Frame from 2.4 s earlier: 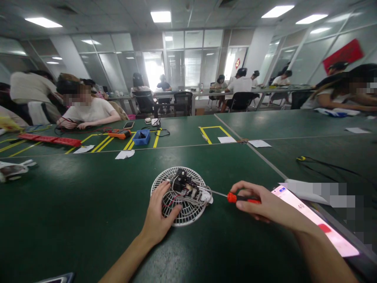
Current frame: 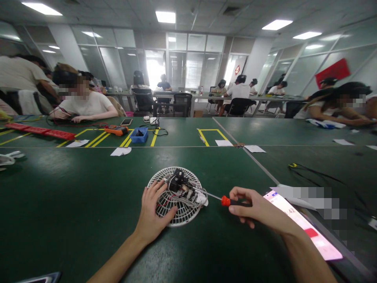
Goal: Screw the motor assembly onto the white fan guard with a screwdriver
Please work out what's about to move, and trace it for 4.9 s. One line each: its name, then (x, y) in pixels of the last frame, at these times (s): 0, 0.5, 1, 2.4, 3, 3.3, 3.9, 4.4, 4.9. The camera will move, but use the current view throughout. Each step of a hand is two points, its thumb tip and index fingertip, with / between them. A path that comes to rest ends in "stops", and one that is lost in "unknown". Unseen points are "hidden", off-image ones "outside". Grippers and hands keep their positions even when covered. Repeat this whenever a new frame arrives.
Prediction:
red and black screwdriver: (228, 202) (228, 204) (225, 196) (221, 189) (223, 191) stops
left hand: (172, 204)/(167, 185) (172, 204)/(167, 186) (171, 203)/(163, 183) stops
right hand: (225, 209)/(230, 203) (225, 200)/(227, 209) (227, 204)/(223, 193) (236, 179)/(232, 188) (235, 180)/(232, 191) (238, 188)/(235, 188) (236, 179)/(228, 185) (235, 194)/(233, 185) (233, 185)/(231, 184)

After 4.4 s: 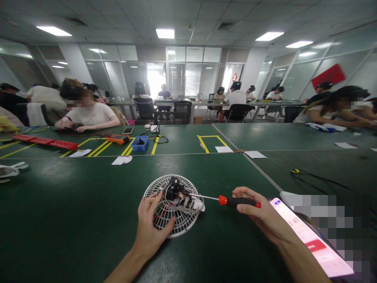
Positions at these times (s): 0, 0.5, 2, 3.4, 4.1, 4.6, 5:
right hand: (235, 204)/(234, 193) (233, 194)/(231, 192) (229, 198)/(227, 188) (235, 193)/(230, 191) (231, 198)/(229, 191) (237, 188)/(228, 193) (234, 198)/(230, 192)

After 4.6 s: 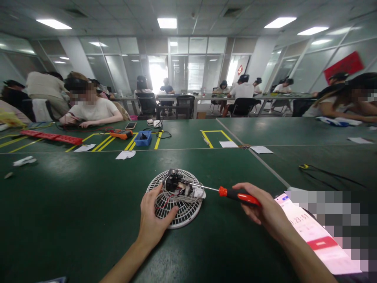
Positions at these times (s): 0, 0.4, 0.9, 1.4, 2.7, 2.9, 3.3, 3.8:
right hand: (243, 182)/(233, 188) (240, 192)/(235, 187) (238, 190)/(234, 187) (241, 182)/(232, 191) (239, 185)/(233, 188) (242, 180)/(235, 188) (239, 187)/(238, 185) (239, 183)/(235, 190)

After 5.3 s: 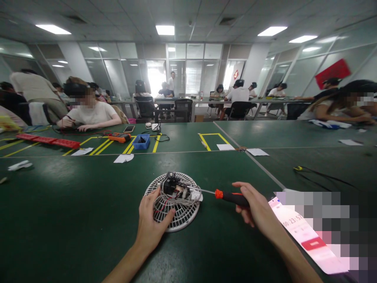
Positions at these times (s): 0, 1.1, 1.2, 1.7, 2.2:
right hand: (239, 185)/(232, 185) (237, 185)/(234, 179) (237, 188)/(237, 177) stops

